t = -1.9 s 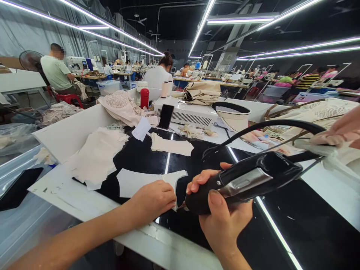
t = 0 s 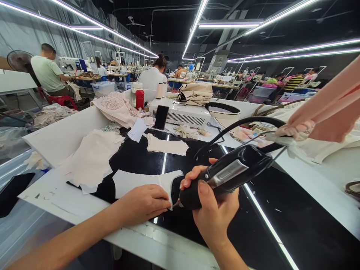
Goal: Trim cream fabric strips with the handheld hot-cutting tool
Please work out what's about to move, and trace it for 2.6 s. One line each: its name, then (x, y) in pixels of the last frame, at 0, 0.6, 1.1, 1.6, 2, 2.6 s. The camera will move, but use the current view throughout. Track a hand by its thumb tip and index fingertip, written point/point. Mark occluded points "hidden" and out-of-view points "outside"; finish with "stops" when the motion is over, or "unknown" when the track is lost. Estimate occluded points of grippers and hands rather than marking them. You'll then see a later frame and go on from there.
black handheld hot-cutting tool: (225, 175) (225, 178) (250, 163) (238, 163) stops
white fabric piece with cream edge strip: (147, 184) (147, 185) (142, 200) (139, 198) stops
left hand: (167, 209)/(171, 209) (167, 208)/(172, 205) (167, 211)/(172, 210) (176, 207)/(186, 203) (176, 204)/(183, 199) (174, 204)/(182, 199)
right hand: (199, 177)/(211, 164) (195, 182)/(208, 167) (224, 162)/(232, 162) (212, 166)/(219, 165) (210, 165)/(219, 164) (210, 165)/(216, 164)

